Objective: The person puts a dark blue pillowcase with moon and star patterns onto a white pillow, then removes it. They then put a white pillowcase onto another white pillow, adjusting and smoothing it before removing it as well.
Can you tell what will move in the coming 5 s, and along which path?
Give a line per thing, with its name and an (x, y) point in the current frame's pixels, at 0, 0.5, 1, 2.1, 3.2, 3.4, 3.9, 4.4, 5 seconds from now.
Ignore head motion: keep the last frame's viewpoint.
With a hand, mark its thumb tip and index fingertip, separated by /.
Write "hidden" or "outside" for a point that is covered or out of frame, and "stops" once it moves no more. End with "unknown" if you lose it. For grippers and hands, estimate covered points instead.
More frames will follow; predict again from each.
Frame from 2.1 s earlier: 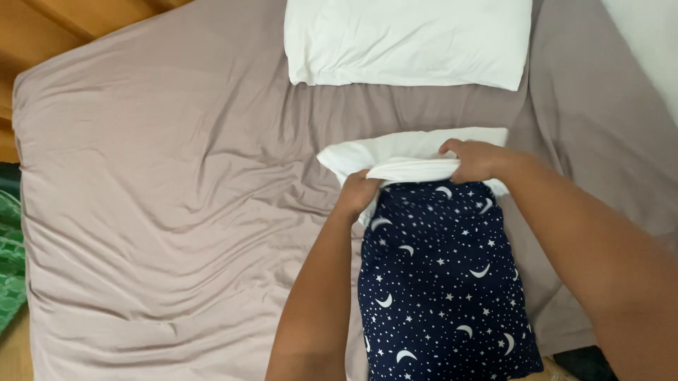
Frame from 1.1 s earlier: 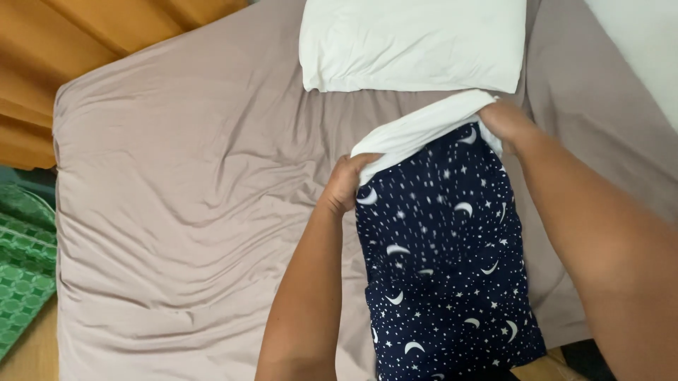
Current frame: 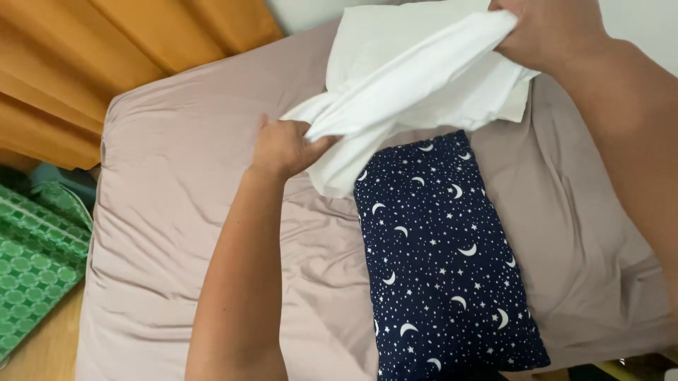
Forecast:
white pillowcase: (413, 90) (425, 155) (431, 236) (381, 154) (457, 251) (450, 254) (381, 270) (300, 332) outside
left hand: (334, 130)/(312, 136) (318, 126)/(323, 128) (377, 211)/(359, 201) (371, 83)/(375, 79) (417, 224)/(411, 200) (353, 259)/(348, 238) (268, 320)/(272, 309) outside outside
right hand: (481, 34)/(488, 19) (493, 101)/(492, 81) (470, 212)/(478, 201) (412, 175)/(430, 129) (500, 181)/(497, 160) (505, 174)/(491, 156) (472, 210)/(470, 175) (349, 226)/(337, 215) (162, 338)/(164, 331)

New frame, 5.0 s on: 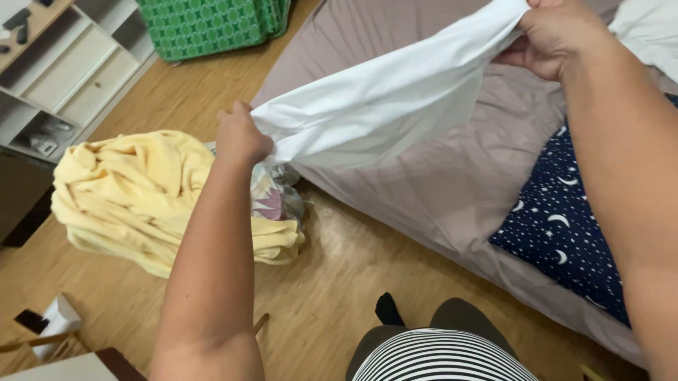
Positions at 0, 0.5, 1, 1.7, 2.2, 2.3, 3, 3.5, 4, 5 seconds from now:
white pillowcase: (387, 106) (309, 124) (358, 130) (209, 160) (124, 187) (138, 186) stops
dark blue moon and star pillow: (572, 212) (572, 212) (572, 212) (572, 212) (572, 212) (572, 212) (572, 212) (572, 212) (572, 212) (570, 184)
left hand: (265, 138)/(246, 109) (233, 136)/(233, 109) (285, 137)/(279, 126) (106, 153)/(119, 153) (72, 192)/outside (140, 177)/(93, 161) (487, 156)/(498, 121) (596, 214)/(605, 180) (601, 188)/(624, 164) (580, 151)/(592, 152)
right hand: (493, 7)/(486, 10) (386, 33)/(382, 15) (343, 77)/(347, 80) (257, 135)/(259, 126) (181, 128)/(172, 108) (202, 138)/(197, 121) (503, 144)/(515, 131) (637, 221)/(660, 209) (611, 194)/(659, 201) (577, 211)/(605, 208)

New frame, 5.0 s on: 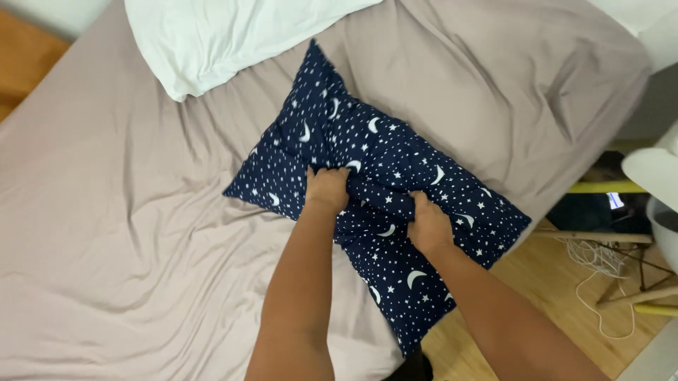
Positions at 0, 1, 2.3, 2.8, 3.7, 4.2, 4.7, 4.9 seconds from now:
dark blue moon and star pillow: (373, 199) outside outside outside outside outside outside outside
left hand: (341, 189)/(345, 174) outside unknown
right hand: (411, 223)/(414, 193) outside outside unknown

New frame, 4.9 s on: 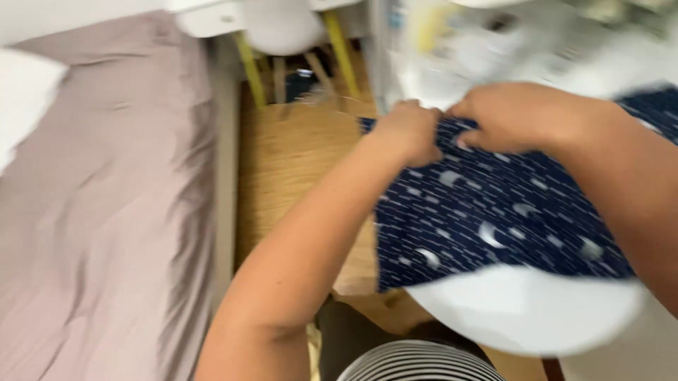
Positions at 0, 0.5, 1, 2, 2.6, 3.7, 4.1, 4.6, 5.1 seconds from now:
pillow in white cover: (21, 95) (21, 95) (21, 95) (21, 95) (21, 95) (21, 95) outside (79, 118) (84, 123)
left hand: (433, 158)/(431, 121) (200, 111)/(180, 82) (102, 97)/(61, 66) (52, 71)/(12, 64) (40, 59)/(8, 55) (60, 79)/(52, 92) (76, 95)/(60, 111) (130, 147)/(129, 146) (129, 131)/(116, 137)
right hand: (465, 144)/(447, 113) (204, 90)/(177, 68) (95, 72)/(59, 58) (42, 59)/(8, 54) (38, 52)/(19, 47) (78, 78)/(73, 80) (88, 99)/(82, 103) (98, 98)/(95, 99) (145, 113)/(148, 115)

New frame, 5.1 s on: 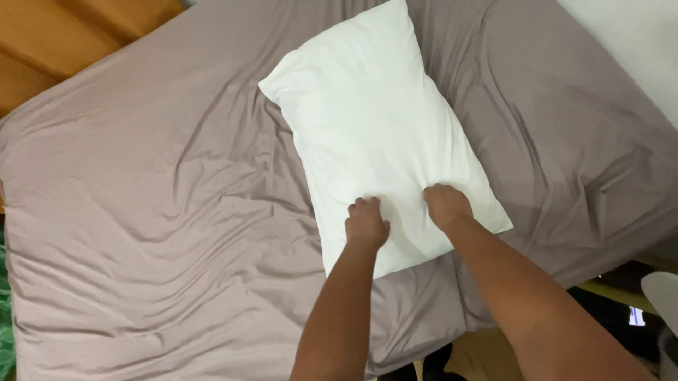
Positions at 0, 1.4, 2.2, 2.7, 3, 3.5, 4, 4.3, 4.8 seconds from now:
pillow in white cover: (376, 143) (406, 205) (410, 188) (408, 193) (400, 201) (370, 114) (368, 112) stops
left hand: (388, 223)/(373, 202) (397, 182)/(390, 159) (406, 142)/(387, 93) (397, 140)/(379, 130) (384, 148)/(370, 130) (326, 41)/(297, 8) (359, 121)/(330, 74) (373, 95)/outside (368, 71)/(337, 35)
right hand: (430, 200)/(430, 197) (427, 175)/(424, 150) (406, 133)/(421, 81) (400, 141)/(412, 120) (394, 148)/(408, 119) (349, 44)/outside (394, 105)/(390, 52) (393, 119)/(386, 49) outside

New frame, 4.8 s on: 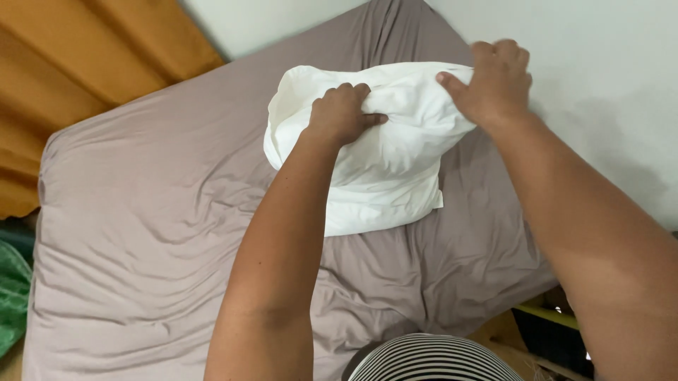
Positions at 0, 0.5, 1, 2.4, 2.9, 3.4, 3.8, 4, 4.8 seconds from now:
pillow in white cover: (376, 150) (375, 155) (371, 163) (388, 169) (386, 166) (409, 170) (414, 169) (413, 167) (406, 161)
left hand: (383, 122)/(364, 98) (373, 132)/(371, 99) (387, 121)/(380, 112) (385, 145)/(367, 129) (302, 154)/(298, 154) (348, 167)/(331, 158) (347, 152)/(324, 147) (353, 155)/(345, 145) (370, 148)/(379, 132)
right hand: (439, 81)/(473, 56) (484, 78)/(465, 78) (464, 83)/(440, 85) (436, 148)/(434, 143) (455, 140)/(448, 130) (400, 192)/(385, 171) (403, 191)/(395, 186) (405, 188)/(401, 178) (402, 127)/(410, 124)

